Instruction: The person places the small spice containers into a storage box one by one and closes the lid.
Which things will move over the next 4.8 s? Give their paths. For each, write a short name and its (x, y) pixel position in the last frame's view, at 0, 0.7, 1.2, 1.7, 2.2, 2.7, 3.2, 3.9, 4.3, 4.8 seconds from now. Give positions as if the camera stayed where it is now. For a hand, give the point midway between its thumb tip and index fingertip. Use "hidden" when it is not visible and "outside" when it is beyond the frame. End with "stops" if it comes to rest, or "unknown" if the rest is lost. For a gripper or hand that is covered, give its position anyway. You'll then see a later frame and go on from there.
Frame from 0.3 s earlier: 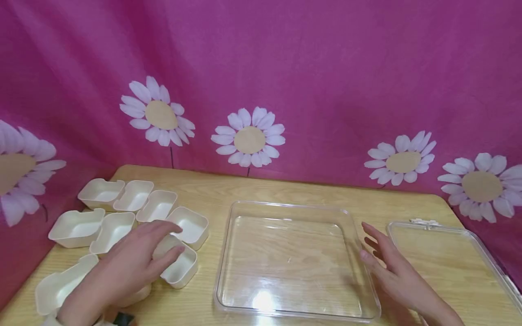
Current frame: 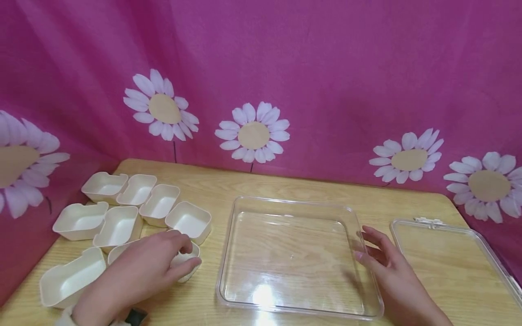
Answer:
small cream spice container: (184, 260) (175, 252) (180, 251) (180, 255) (182, 251) (188, 246) (204, 234) (247, 243) (253, 258) (251, 280)
left hand: (202, 255) (210, 259) (203, 267) (205, 267) (206, 262) (202, 258) (215, 245) (249, 256) (248, 273) (245, 289)

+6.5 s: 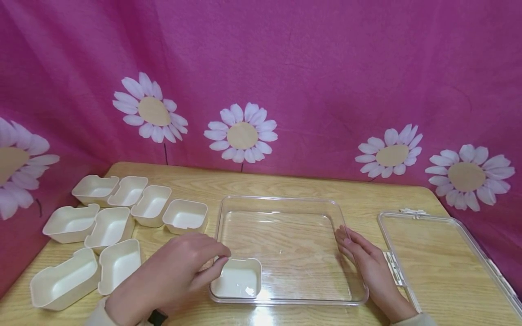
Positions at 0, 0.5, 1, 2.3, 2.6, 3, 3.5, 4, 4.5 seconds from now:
small cream spice container: (185, 217) (185, 217) (184, 220) (197, 225) (196, 226) (192, 222) (202, 214) (244, 223) (277, 249)
left hand: (232, 256) (214, 222) (210, 220) (209, 243) (208, 238) (199, 235) (211, 228) (252, 242) (270, 265)

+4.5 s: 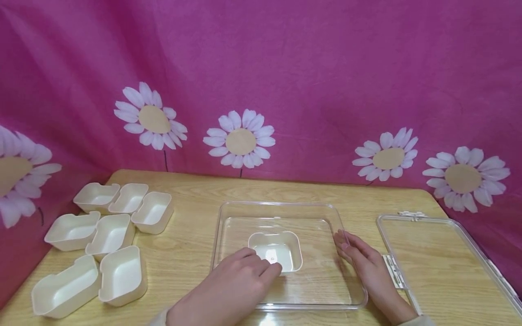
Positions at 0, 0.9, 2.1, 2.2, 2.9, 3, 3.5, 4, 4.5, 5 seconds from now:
small cream spice container: (276, 252) (288, 275) (285, 282) stops
left hand: (269, 268) (275, 292) (272, 303) (274, 305) (272, 302) (272, 300) (265, 288) (249, 271) (205, 237) (160, 235)

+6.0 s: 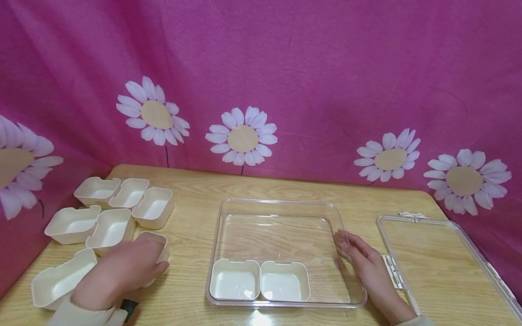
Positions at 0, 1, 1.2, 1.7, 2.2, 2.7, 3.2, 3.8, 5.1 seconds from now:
small cream spice container: (148, 255) (164, 248) (169, 242) (185, 221) (238, 216) (281, 228) (316, 247) (336, 268) (334, 281)
left hand: (170, 257) (177, 254) (179, 250) (196, 233) (255, 229) (292, 244) (324, 258) (335, 283) (334, 299)

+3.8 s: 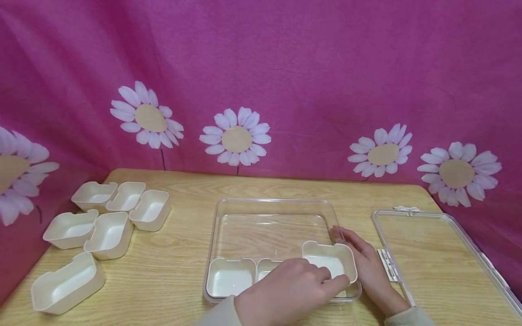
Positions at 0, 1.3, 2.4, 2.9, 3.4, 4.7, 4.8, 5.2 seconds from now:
small cream spice container: (329, 264) (329, 276) stops
left hand: (329, 278) (329, 293) (327, 296) (320, 289) (306, 272) (248, 230) (245, 227) (227, 213)

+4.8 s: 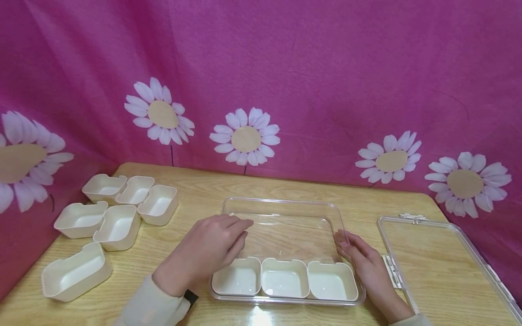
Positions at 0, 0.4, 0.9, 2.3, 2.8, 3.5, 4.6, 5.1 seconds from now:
left hand: (253, 226) (235, 211) (201, 197) (182, 204) (179, 211) (184, 213) stops

